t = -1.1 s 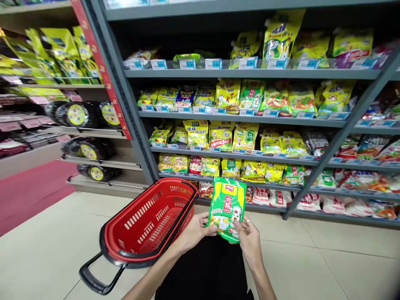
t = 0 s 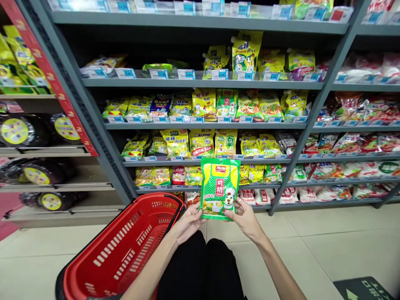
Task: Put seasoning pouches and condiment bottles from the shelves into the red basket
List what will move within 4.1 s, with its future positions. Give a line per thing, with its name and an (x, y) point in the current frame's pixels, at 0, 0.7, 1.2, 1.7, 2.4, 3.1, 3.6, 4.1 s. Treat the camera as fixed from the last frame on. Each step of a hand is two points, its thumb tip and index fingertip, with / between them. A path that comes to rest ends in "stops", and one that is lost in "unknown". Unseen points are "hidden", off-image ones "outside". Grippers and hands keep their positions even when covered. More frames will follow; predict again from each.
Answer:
green chicken seasoning pouch: (219, 189) (227, 100) (228, 109) (224, 109) (223, 98) (218, 94) (219, 100) (225, 100)
left hand: (205, 212)/(209, 202) (222, 107)/(221, 107) (221, 108)/(219, 110) (220, 112)/(216, 115) (221, 109)/(218, 108) (218, 97)/(215, 99) (217, 94)/(217, 100) (222, 98)/(216, 98)
right hand: (224, 213)/(226, 198) (233, 107)/(236, 106) (233, 109)/(235, 112) (230, 109)/(233, 112) (222, 101)/(219, 85) (222, 96)/(219, 89) (220, 96)/(223, 100) (226, 106)/(229, 100)

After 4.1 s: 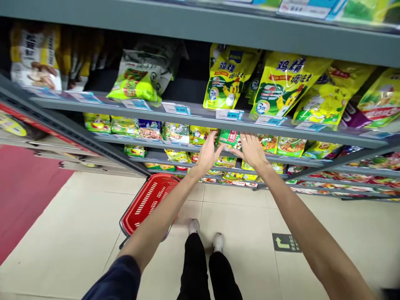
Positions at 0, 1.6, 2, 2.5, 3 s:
left hand: (226, 143)/(220, 131) (228, 139)/(227, 129) (222, 145)/(230, 131) (223, 146)/(228, 135) (224, 142)/(222, 131)
right hand: (230, 149)/(238, 131) (237, 142)/(239, 132) (239, 148)/(241, 136) (238, 143)/(240, 139) (239, 137)/(243, 138)

